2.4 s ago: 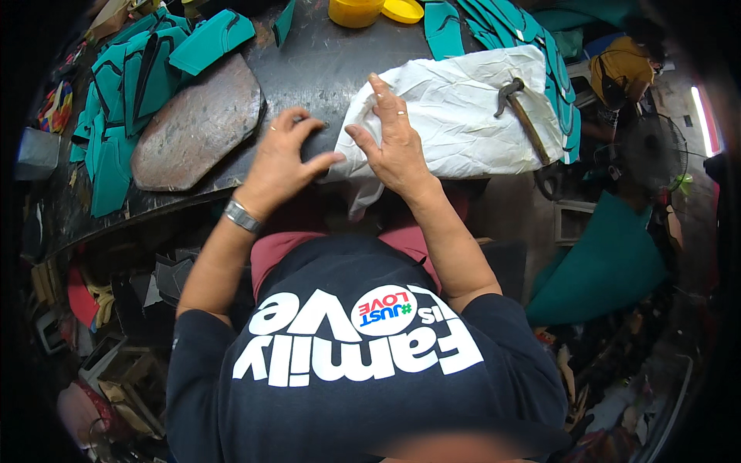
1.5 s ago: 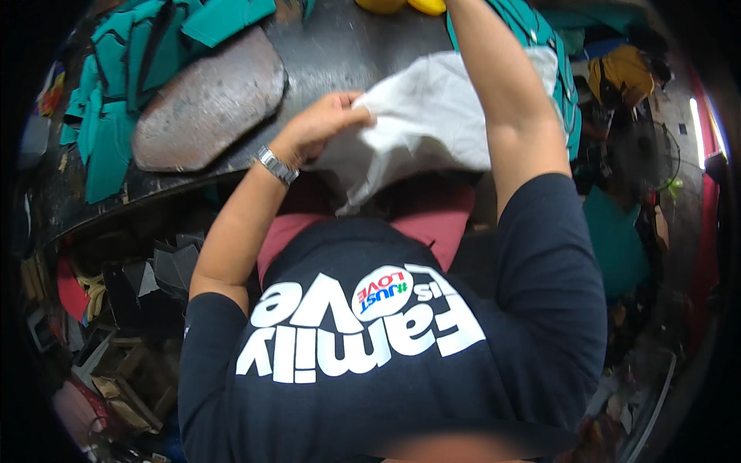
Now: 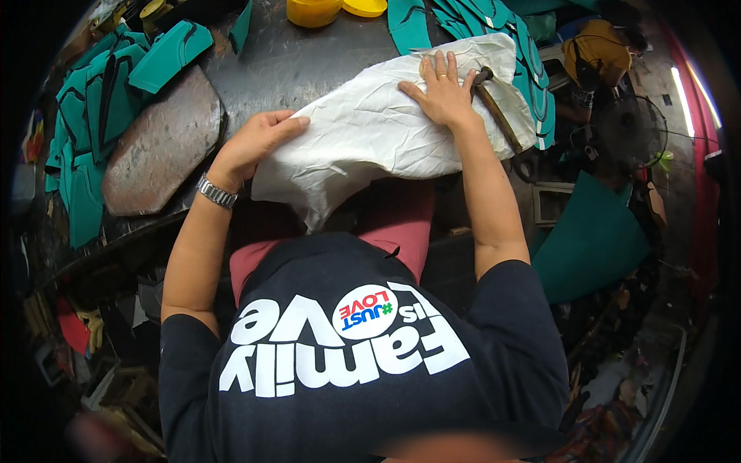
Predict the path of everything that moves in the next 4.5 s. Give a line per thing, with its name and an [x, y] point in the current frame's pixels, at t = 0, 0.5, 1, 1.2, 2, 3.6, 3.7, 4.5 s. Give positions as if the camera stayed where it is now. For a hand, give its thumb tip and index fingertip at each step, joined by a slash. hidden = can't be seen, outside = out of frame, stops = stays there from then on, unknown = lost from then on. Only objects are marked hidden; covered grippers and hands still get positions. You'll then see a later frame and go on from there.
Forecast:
white cloth sheet: [388, 122] [381, 125] [377, 131] [373, 132] [354, 126] [359, 137] [353, 137] [345, 131]
left hand: [307, 120]/[314, 124] [287, 127]/[288, 118] [286, 132]/[286, 134] [267, 131]/[257, 139] [270, 101]/[256, 101] [260, 123]/[247, 128] [257, 121]/[246, 126] [267, 122]/[240, 108]

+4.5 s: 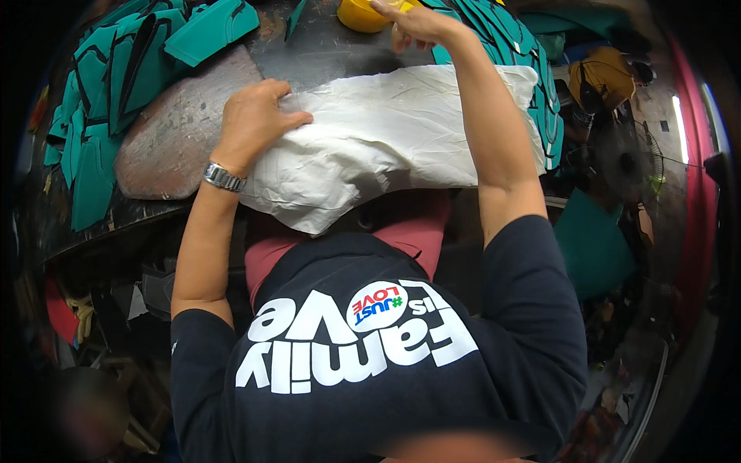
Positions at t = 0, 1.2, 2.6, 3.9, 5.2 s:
white cloth sheet: [388, 137] [393, 137] [379, 119] [355, 125] [345, 122]
left hand: [310, 116]/[282, 98] [302, 101]/[289, 98] [291, 70]/[272, 38] [252, 113]/[232, 97] [253, 108]/[234, 93]
right hand: outside/[392, 26] [341, 154]/[349, 99] [512, 64]/[529, 55] [425, 108]/[449, 78] outside

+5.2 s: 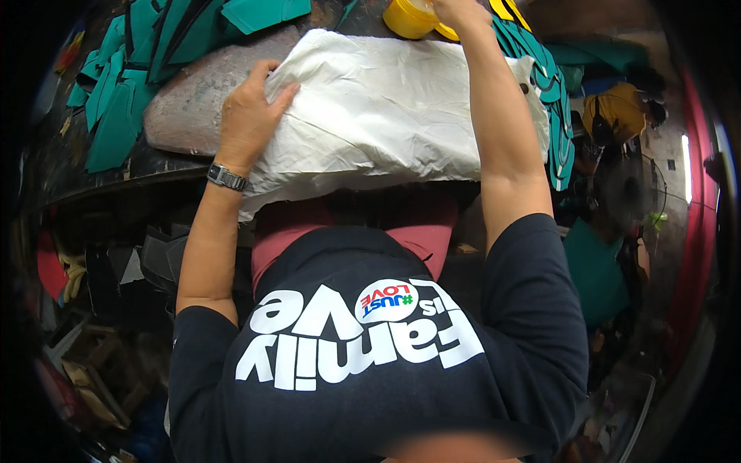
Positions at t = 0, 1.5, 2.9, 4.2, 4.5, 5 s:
left hand: [295, 84]/[279, 68] [302, 72]/[290, 44] [299, 188]/[320, 173] [414, 36]/outside [402, 11]/outside [335, 110]/[341, 64]
right hand: [419, 0]/[429, 2] [434, 5]/[413, 16] [387, 162]/[420, 113] [499, 59]/[500, 28] [522, 52]/[521, 25] [512, 44]/[525, 21]

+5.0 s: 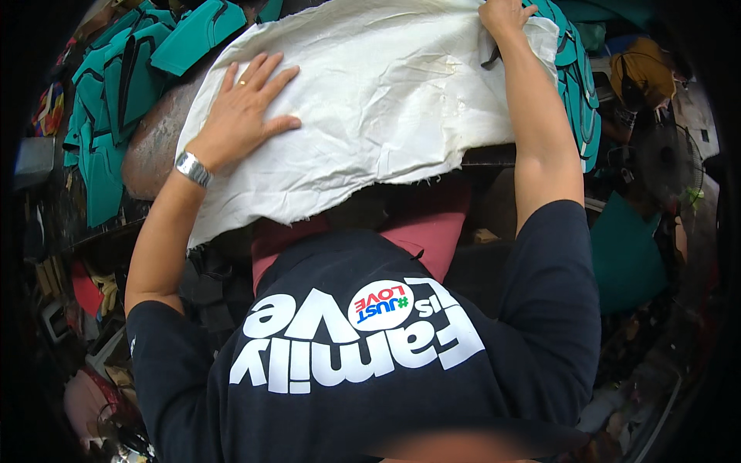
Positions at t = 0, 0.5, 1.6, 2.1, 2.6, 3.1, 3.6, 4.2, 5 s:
white cloth sheet: [359, 93] [366, 74] [353, 42] [353, 44] [373, 72] [337, 89] stops
left hand: [297, 117]/[293, 66] [283, 79]/[303, 30] [475, 90]/[471, 86] [472, 95]/[465, 94] [453, 148]/[452, 121] [283, 174]/[280, 144] [285, 150]/[272, 107] [295, 162]/[271, 105] [265, 152]/[262, 94]
right hand: outside [534, 39]/[582, 28] [518, 148]/[569, 163] [524, 110]/[574, 106] [528, 169]/[556, 138] [579, 113]/[565, 84] outside [371, 14]/[373, 51] [349, 161]/[380, 95]

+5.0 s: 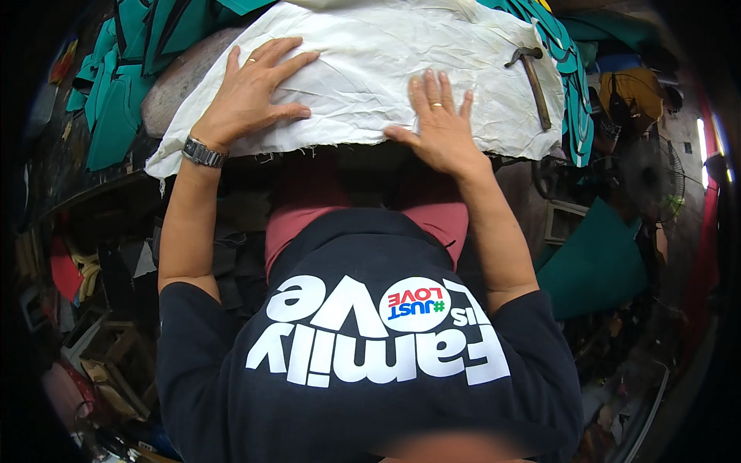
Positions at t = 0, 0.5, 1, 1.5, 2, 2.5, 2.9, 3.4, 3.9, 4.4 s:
white cloth sheet: [361, 75] [361, 75] [371, 63] [380, 60] [375, 53] [390, 64] [391, 64] [364, 67] stops
left hand: [303, 112]/[313, 54] [302, 92]/[310, 51] [292, 70]/[301, 26] [285, 74]/[298, 26] [282, 119]/[301, 81] [291, 135]/[306, 91] [293, 140]/[309, 96] [297, 144]/[310, 106] stops
right hand: [384, 133]/[417, 78] [368, 129]/[347, 102] [445, 134]/[486, 115] [358, 167]/[397, 109] [531, 82]/[557, 65] [559, 133]/[576, 125] [558, 132]/[570, 130] [590, 130]/[593, 136] outside outside/[429, 13]

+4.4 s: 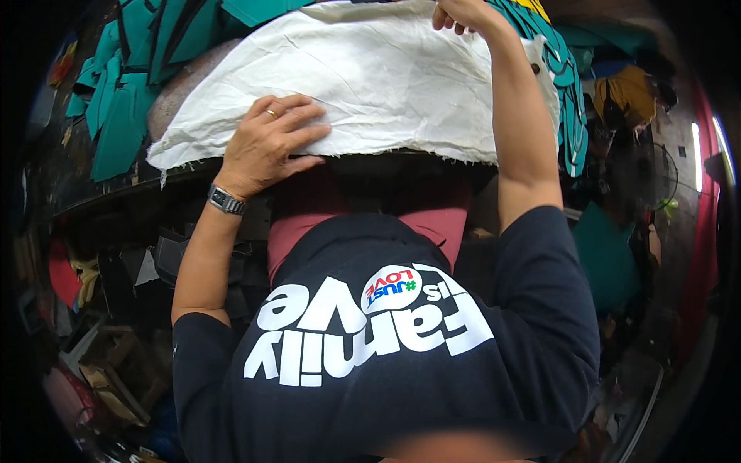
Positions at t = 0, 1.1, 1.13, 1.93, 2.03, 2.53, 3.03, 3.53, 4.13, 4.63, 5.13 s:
white cloth sheet: [357, 83] [357, 83] [357, 83] [357, 83] [357, 83] [357, 83] [394, 79] [385, 74] [429, 95] [423, 109] [443, 110]
claw hammer with wooden handle: [536, 72] [536, 72] [536, 72] [536, 72] [536, 72] [536, 72] [530, 98] [527, 92] [593, 106] [573, 120] [575, 125]
left hand: [311, 160]/[323, 128] [287, 131]/[303, 123] [289, 131]/[302, 124] [289, 133]/[300, 129] [290, 134]/[300, 129] [286, 136]/[296, 130] [280, 141]/[293, 133] [286, 149]/[300, 137] [396, 185]/[411, 180] [430, 150]/[434, 120] [392, 94]/[386, 81]
right hand: outside/[436, 28] [359, 177]/[372, 122] [349, 175]/[357, 120] [359, 156]/[350, 112] [354, 177]/[333, 122] [354, 162]/[325, 117] [532, 103]/[570, 83] [524, 100]/[551, 68] [589, 107]/[622, 91] [569, 123]/[597, 110] [602, 123]/[618, 143]

